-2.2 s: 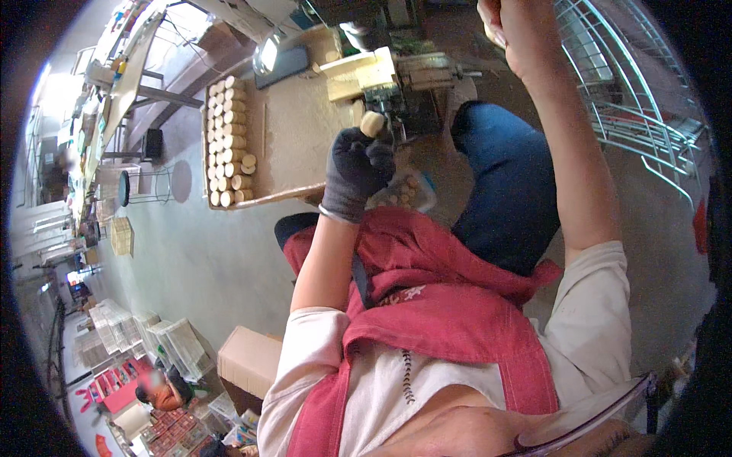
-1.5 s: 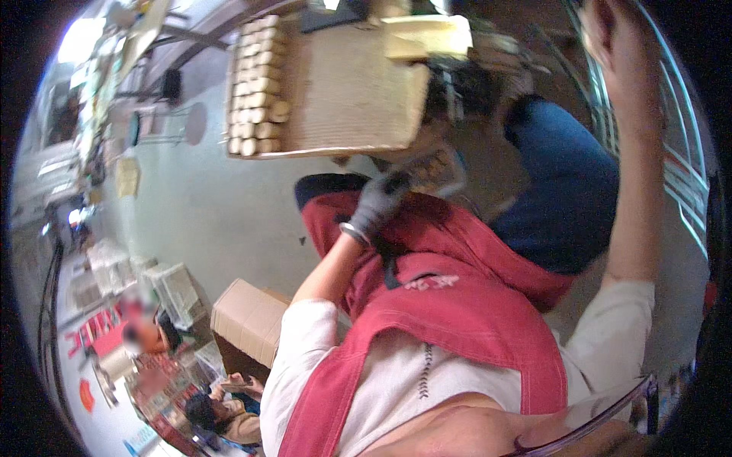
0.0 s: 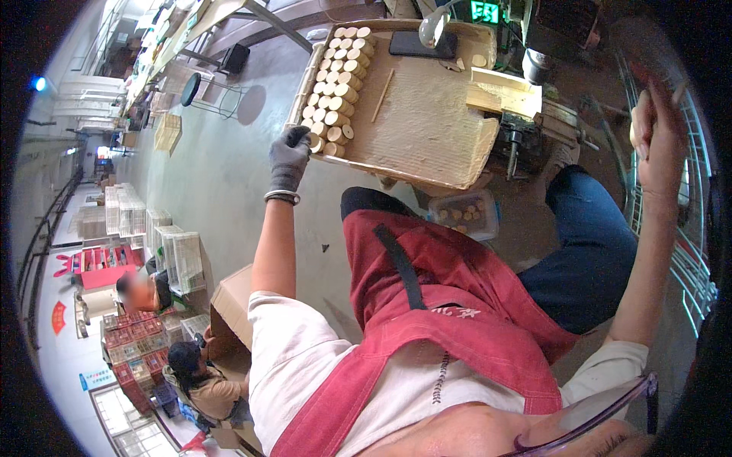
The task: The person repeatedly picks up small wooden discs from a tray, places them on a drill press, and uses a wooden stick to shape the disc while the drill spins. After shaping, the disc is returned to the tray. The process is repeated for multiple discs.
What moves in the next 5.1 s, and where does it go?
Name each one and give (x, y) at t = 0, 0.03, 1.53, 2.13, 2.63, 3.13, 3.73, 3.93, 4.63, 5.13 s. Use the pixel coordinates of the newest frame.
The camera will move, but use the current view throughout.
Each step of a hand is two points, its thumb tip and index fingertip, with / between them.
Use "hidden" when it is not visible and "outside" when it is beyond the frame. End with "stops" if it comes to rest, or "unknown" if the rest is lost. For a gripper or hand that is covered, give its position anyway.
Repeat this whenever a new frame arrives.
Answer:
thin wooden stick: (677, 94) (677, 93) (508, 166) (507, 133) (521, 147) (676, 205) (683, 202) (681, 193) (693, 177) (686, 156)
small wooden disc: (315, 143) (314, 143) (365, 135) (463, 142) (502, 109) (521, 99) hidden hidden hidden hidden
left hand: (307, 138)/(307, 132) (307, 139)/(307, 133) (361, 136)/(362, 130) (458, 145)/(458, 135) (495, 107)/(493, 105) (517, 108)/(505, 87) (514, 96)/(511, 97) (506, 92)/(505, 93) (520, 97)/(516, 90) (519, 97)/(516, 90)
right hand: (649, 82)/(649, 126) (649, 81)/(647, 123) (506, 209)/(501, 204) (506, 153)/(502, 155) (518, 174)/(510, 174) (661, 241)/(652, 219) (676, 231)/(667, 205) (674, 225)/(665, 201) (695, 188)/(683, 164) unknown

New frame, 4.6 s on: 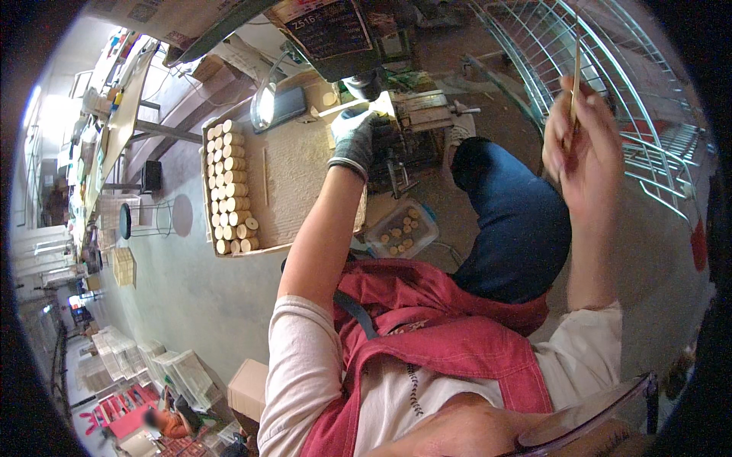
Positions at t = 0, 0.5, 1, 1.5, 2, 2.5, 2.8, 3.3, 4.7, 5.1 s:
thin wooden stick: (575, 82) (554, 66) (532, 52) (510, 40) (450, 53) (444, 39) (484, 55) hidden (484, 71) (355, 139)
drill press feed lever: hidden hidden (502, 14) (471, 58) (445, 58) (430, 41) (446, 61) hidden hidden hidden
small wooden disc: hidden hidden hidden hidden hidden hidden hidden hidden (340, 164) (394, 205)
left hand: (379, 112)/(375, 105) (378, 112)/(375, 106) (376, 114)/(372, 109) (376, 113)/(374, 111) (372, 115)/(371, 112) (375, 111)/(376, 109) (371, 114)/(371, 112) (379, 112)/(374, 107) (325, 165)/(354, 164) (371, 204)/(389, 234)

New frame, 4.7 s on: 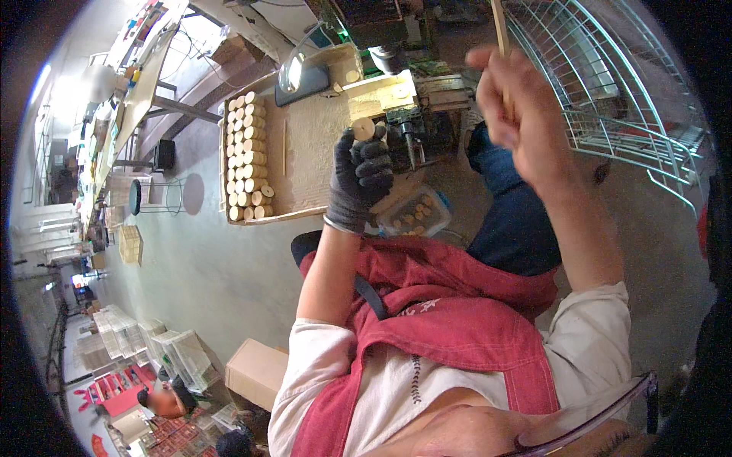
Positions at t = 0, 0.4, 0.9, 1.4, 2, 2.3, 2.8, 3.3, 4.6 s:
thin wooden stick: (501, 40) (381, 100) (404, 94) (522, 103) (517, 109) (487, 122) (431, 133) (423, 129) (385, 125)
small wooden disc: (363, 129) (414, 166) (412, 176) hidden hidden hidden hidden hidden hidden
thin wooden disc with hole: hidden hidden hidden (398, 88) (398, 88) (389, 89) (384, 95) (343, 113) hidden
left hand: (348, 129)/(377, 130) (392, 165)/(408, 195) (396, 176)/(423, 188) (404, 220)/(395, 218) (403, 101)/(390, 86) (384, 96)/(380, 94) (393, 95)/(375, 93) (338, 114)/(361, 112) (284, 226)/(277, 223)
right hand: (488, 66)/(474, 71) (415, 174)/(420, 149) (423, 148)/(431, 149) (490, 120)/(476, 119) (524, 145)/(493, 145) (494, 161)/(474, 164) (443, 183)/(431, 178) (426, 150)/(424, 152) (411, 155)/(402, 156)

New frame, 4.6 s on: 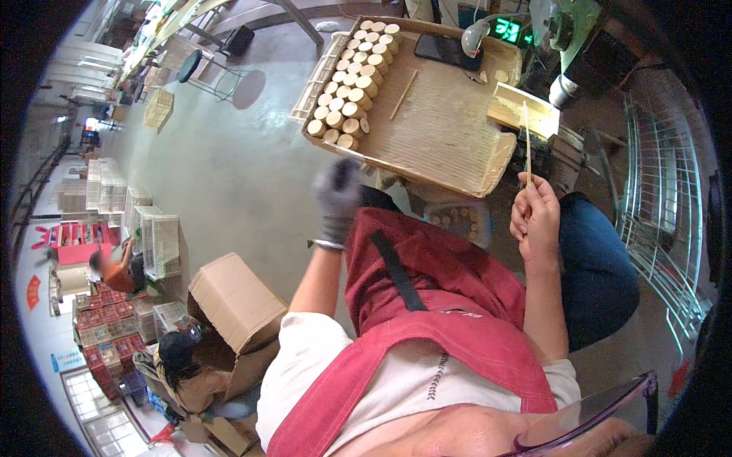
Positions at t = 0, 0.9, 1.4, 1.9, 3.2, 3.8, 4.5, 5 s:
thin wooden stick: (527, 143) (537, 141) (538, 146) (539, 148) (533, 151) (539, 151) stops
small wooden disc: (316, 128) hidden hidden (394, 125) (521, 118) (533, 113) (538, 115) (524, 120)
left hand: (366, 168)/(359, 160) (325, 126)/(312, 120) (317, 125)/(301, 122) (382, 123)/(383, 120) (526, 126)/(517, 118) (533, 119)/(531, 107) (537, 122)/(532, 112) (523, 114)/(524, 111)
right hand: (533, 182)/(523, 178) (539, 182)/(530, 177) (539, 183)/(530, 179) (529, 164)/(522, 165) (528, 179)/(523, 179) (534, 181)/(529, 180) stops

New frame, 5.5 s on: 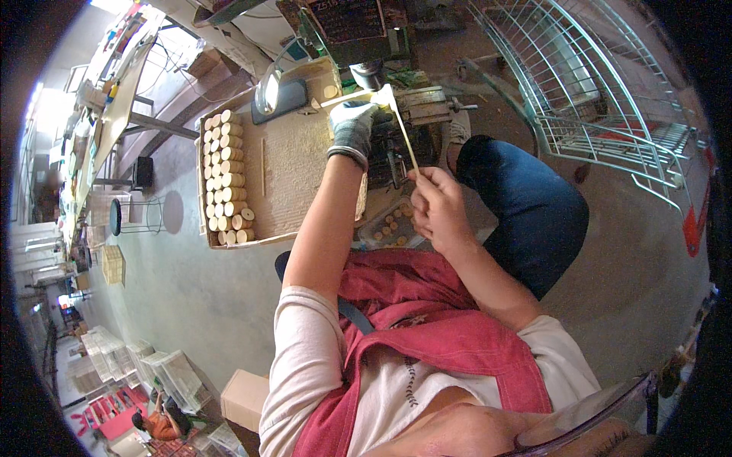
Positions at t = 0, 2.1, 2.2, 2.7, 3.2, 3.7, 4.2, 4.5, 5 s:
thin wooden stick: (405, 135) (551, 10) (551, 10) (526, 47) (462, 48) (437, 33) (528, 33) (516, 23) (492, 7)
drill press feed lever: hidden (496, 15) (496, 16) (469, 51) (439, 49) (424, 35) (480, 48) hidden hidden
left hand: (375, 105)/(373, 104) (373, 108)/(370, 106) (372, 109)/(369, 106) (374, 107)/(372, 106) (375, 106)/(372, 103) (371, 108)/(368, 103) (371, 103)/(368, 101) (374, 103)/(369, 104) (342, 118)/(350, 115)
right hand: (422, 174)/(412, 176) outside/(490, 10) outside/(489, 12) (499, 68)/(480, 55) (464, 84)/(454, 78) (438, 54)/(434, 50) (494, 46)/(486, 53) outside (481, 21)/(481, 65)

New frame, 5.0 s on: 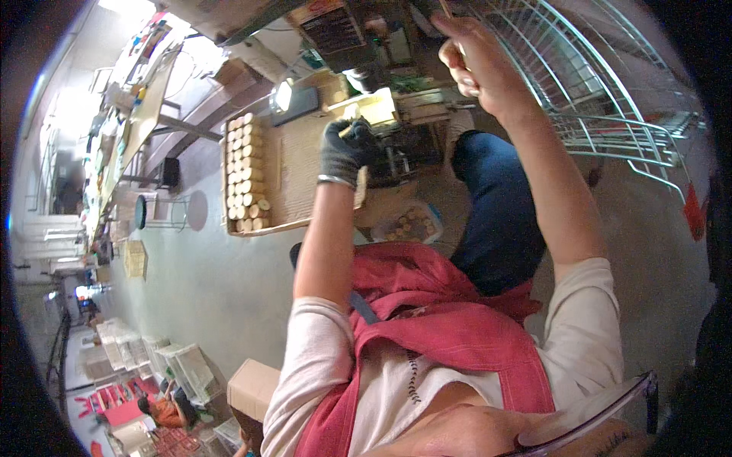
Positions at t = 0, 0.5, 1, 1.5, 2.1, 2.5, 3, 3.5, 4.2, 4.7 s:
thin wooden stick: (446, 9) (462, 149) (391, 169) (399, 134) (391, 134) (360, 144) stops
small wooden disc: (348, 130) (405, 214) hidden hidden hidden hidden hidden hidden hidden hidden
left hand: (347, 121)/(353, 119) (399, 224)/(400, 217) (387, 236)/(389, 238) (388, 235)/(391, 234) (366, 252)/(361, 240) (248, 228)/(244, 226) (264, 222)/(263, 211) (266, 215)/(251, 214) (266, 214)/(249, 212) (257, 212)/(252, 215)
right hand: (437, 23)/(446, 61) (466, 168)/(460, 159) (410, 201)/(407, 186) (401, 163)/(400, 150) (397, 158)/(393, 145) (380, 169)/(372, 158) (384, 170)/(377, 158) stops

